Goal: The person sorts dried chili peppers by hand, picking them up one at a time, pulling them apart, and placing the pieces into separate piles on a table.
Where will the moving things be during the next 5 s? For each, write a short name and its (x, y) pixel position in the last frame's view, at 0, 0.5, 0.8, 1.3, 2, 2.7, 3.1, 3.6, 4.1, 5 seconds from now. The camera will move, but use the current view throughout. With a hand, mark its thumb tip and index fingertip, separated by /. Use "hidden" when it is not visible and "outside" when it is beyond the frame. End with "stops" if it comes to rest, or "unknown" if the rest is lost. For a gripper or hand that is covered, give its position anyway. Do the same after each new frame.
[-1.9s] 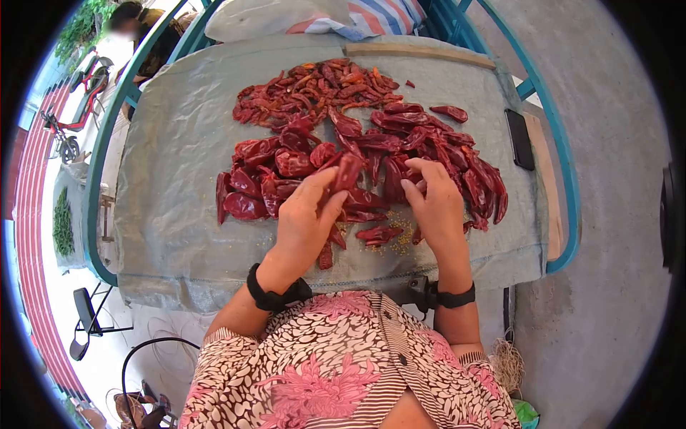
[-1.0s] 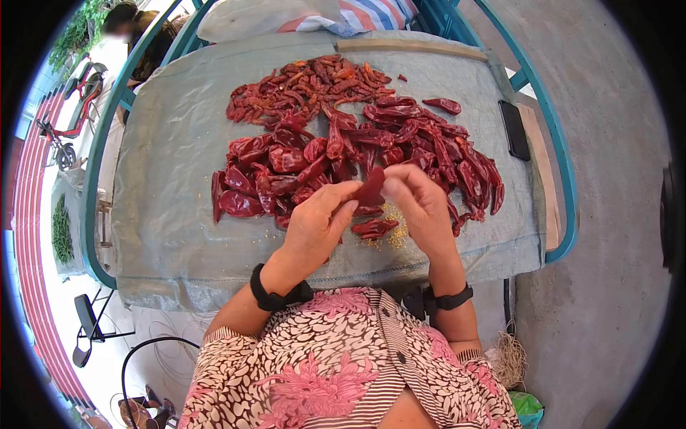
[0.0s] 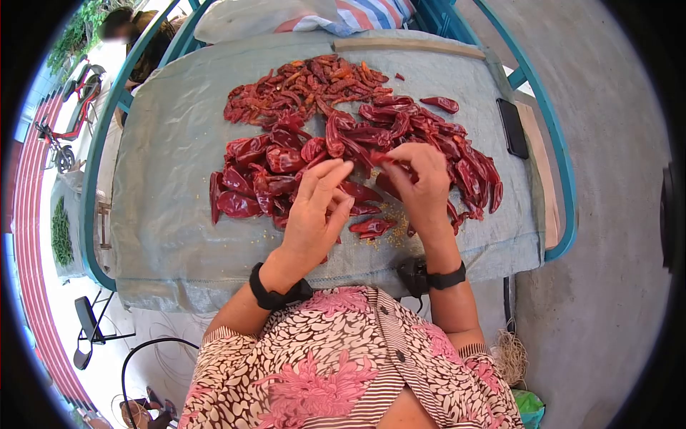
long pointed dried chili: (388, 187) (387, 197) (388, 190) (355, 179) (356, 159) hidden hidden hidden hidden hidden
wide flat dried chili: hidden hidden hidden hidden (362, 192) (352, 189) (363, 167) (363, 167) (363, 167) hidden
bright red dried chili: hidden hidden hidden hidden hidden (391, 163) (409, 159) (357, 208) (340, 199) (365, 172)
handful of dried chilies: hidden hidden hidden hidden hidden hidden hidden hidden (431, 129) (398, 127)
left hand: (345, 199)/(351, 174) (330, 187)/(331, 160) (336, 197)/(345, 180) (335, 198)/(333, 169) (351, 207)/(355, 178) (326, 188)/(336, 163) (344, 202)/(347, 187) (366, 223)/(353, 181) (340, 197)/(337, 179) (346, 201)/(335, 161)
right hand: (387, 166)/(393, 157) (396, 203)/(397, 181) (398, 200)/(396, 184) (404, 168)/(419, 139) (372, 199)/(372, 184) (395, 173)/(398, 156) (400, 170)/(405, 154) (358, 212)/(359, 182) (349, 212)/(352, 181) (393, 139)/(388, 109)

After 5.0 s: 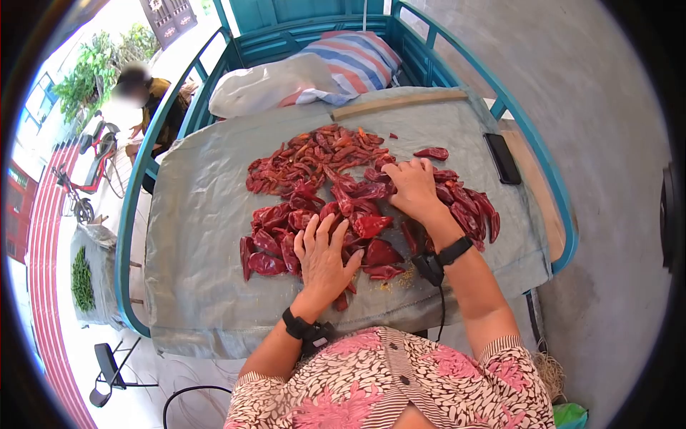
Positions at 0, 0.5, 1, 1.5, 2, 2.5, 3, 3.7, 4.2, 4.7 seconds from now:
handful of dried chilies: (394, 184) (394, 204) (404, 238) (445, 212) hidden hidden hidden hidden hidden hidden
left hand: (358, 253)/(344, 221) (358, 255)/(347, 223) (380, 240)/(380, 225) (352, 212)/(335, 190) (407, 246)/(395, 223) (361, 238)/(348, 212) (358, 236)/(354, 218) (368, 215)/(366, 193) (373, 235)/(370, 205) (375, 238)/(371, 209)
right hand: (393, 195)/(385, 169) (396, 222)/(391, 185) (412, 247)/(401, 215) (435, 222)/(438, 199) (405, 240)/(393, 215) (399, 183)/(393, 152) (395, 176)/(386, 161) (406, 224)/(397, 193) (424, 164)/(427, 140) (419, 151)/(420, 141)

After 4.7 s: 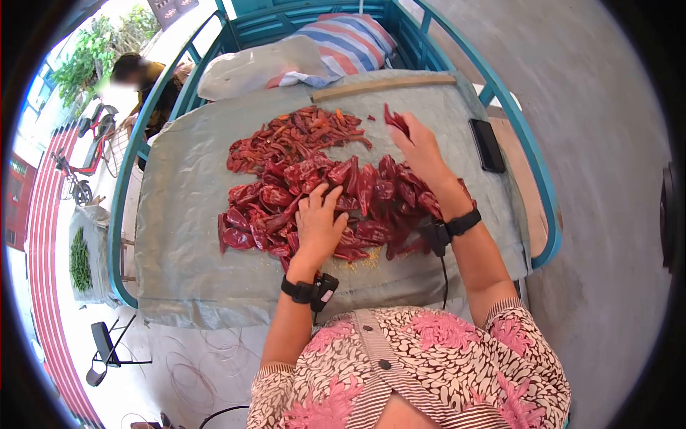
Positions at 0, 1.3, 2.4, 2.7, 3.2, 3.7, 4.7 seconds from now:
slender dried red chili: hidden hidden (373, 190) (362, 208) (331, 190) hidden hidden
left hand: (342, 217)/(339, 188) (427, 256)/(421, 245) (363, 210)/(373, 189) (347, 212)/(347, 200) (326, 194)/(318, 185) (345, 194)/(344, 183) (326, 188)/(321, 169)
right hand: (386, 133)/(390, 123) (347, 157)/(341, 151) (393, 192)/(386, 185) (409, 187)/(409, 178) (391, 178)/(394, 159) (400, 166)/(401, 146) (389, 185)/(383, 167)

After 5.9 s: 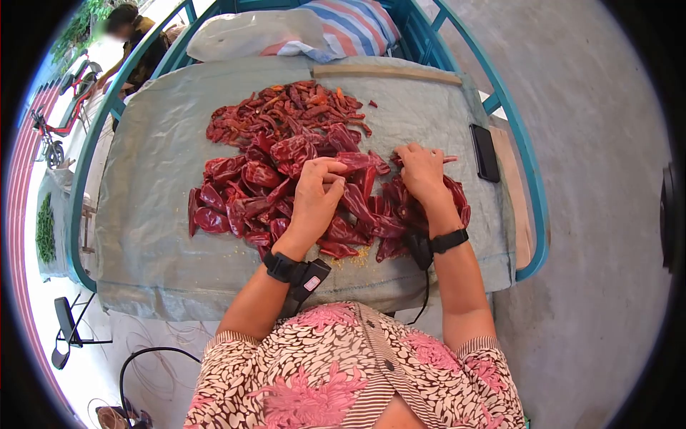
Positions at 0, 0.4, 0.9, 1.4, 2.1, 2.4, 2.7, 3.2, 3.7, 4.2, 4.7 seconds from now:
wrinkled dried red chili: (427, 159) (416, 154) (434, 167) (431, 158) (420, 146) hidden hidden hidden hidden hidden hidden
left hand: (341, 181)/(343, 169) (348, 183)/(348, 169) (351, 178)/(347, 157) (341, 180)/(344, 170) (340, 180)/(344, 174) (341, 180)/(345, 173) (341, 181)/(345, 174) (373, 200)/(376, 172) (355, 177)/(348, 157) (350, 189)/(353, 177) (349, 189)/(353, 178)
right hand: (406, 166)/(399, 157) (415, 151)/(412, 140) (437, 168)/(437, 157) (423, 162)/(433, 149) (419, 154)/(420, 139) (415, 185)/(422, 162) (414, 184)/(419, 160) (419, 184)/(413, 169) (401, 173)/(405, 155) (389, 201)/(400, 172) (415, 182)/(421, 159)

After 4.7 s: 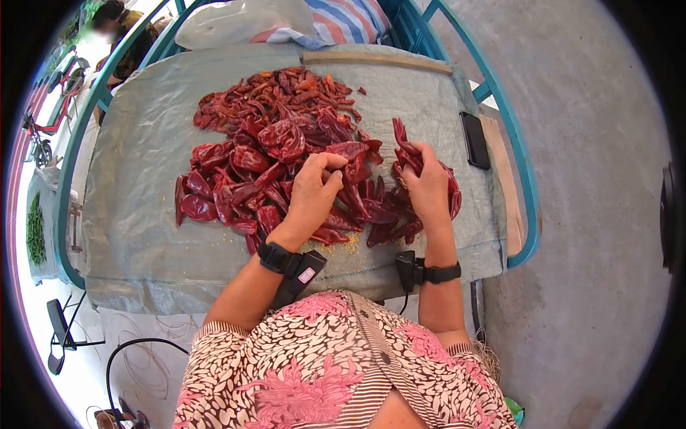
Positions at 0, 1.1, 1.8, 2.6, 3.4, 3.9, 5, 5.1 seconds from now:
twisted dark dried chili: (405, 148) (373, 158) hidden hidden hidden hidden hidden hidden
narrow maroon dried chili: hidden hidden hidden hidden (392, 181) (352, 143) hidden hidden
left hand: (338, 173)/(342, 162) (363, 171)/(361, 134) (378, 191)/(382, 164) (341, 161)/(344, 155) (371, 188)/(377, 168) (352, 173)/(357, 149) (334, 159)/(331, 137) (345, 164)/(352, 153)
right hand: (406, 167)/(411, 144) (398, 184)/(392, 167) (408, 158)/(391, 149) (379, 179)/(389, 159) (403, 197)/(407, 183) (408, 202)/(410, 189) (380, 205)/(392, 174) (380, 202)/(390, 176)

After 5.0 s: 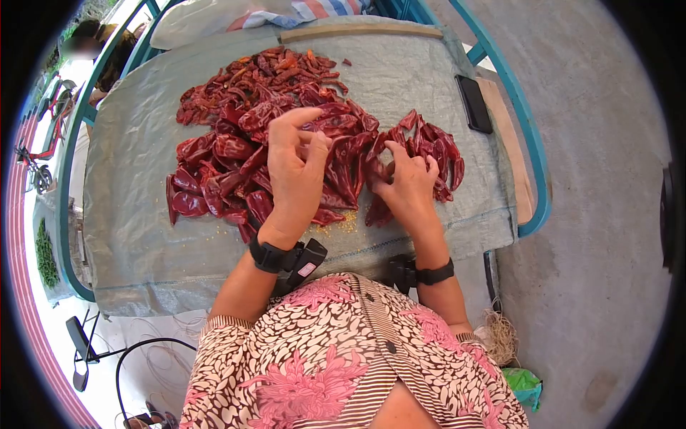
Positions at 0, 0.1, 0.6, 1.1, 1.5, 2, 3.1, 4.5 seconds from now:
plump maroon dried chili: (382, 169) (388, 165) (380, 162) (377, 154) hidden hidden hidden hidden
pointed crimson dried chili: hidden hidden hidden hidden (376, 149) (394, 158) (364, 154) hidden
smooth crimson dried chili: (377, 212) (377, 212) (377, 212) (377, 212) (377, 212) (377, 212) (402, 216) (413, 186)
left hand: (317, 135)/(311, 112) (330, 139)/(336, 127) (352, 152)/(361, 146) (371, 171)/(373, 146) (324, 137)/(322, 106) (372, 177)/(378, 143) (355, 168)/(353, 146) (381, 198)/(385, 170)
right hand: (377, 179)/(387, 145) (377, 176)/(384, 147) (377, 175)/(381, 150) (385, 160)/(383, 150) (375, 180)/(360, 164) (393, 170)/(389, 157) (395, 211)/(393, 201) (406, 194)/(410, 176)

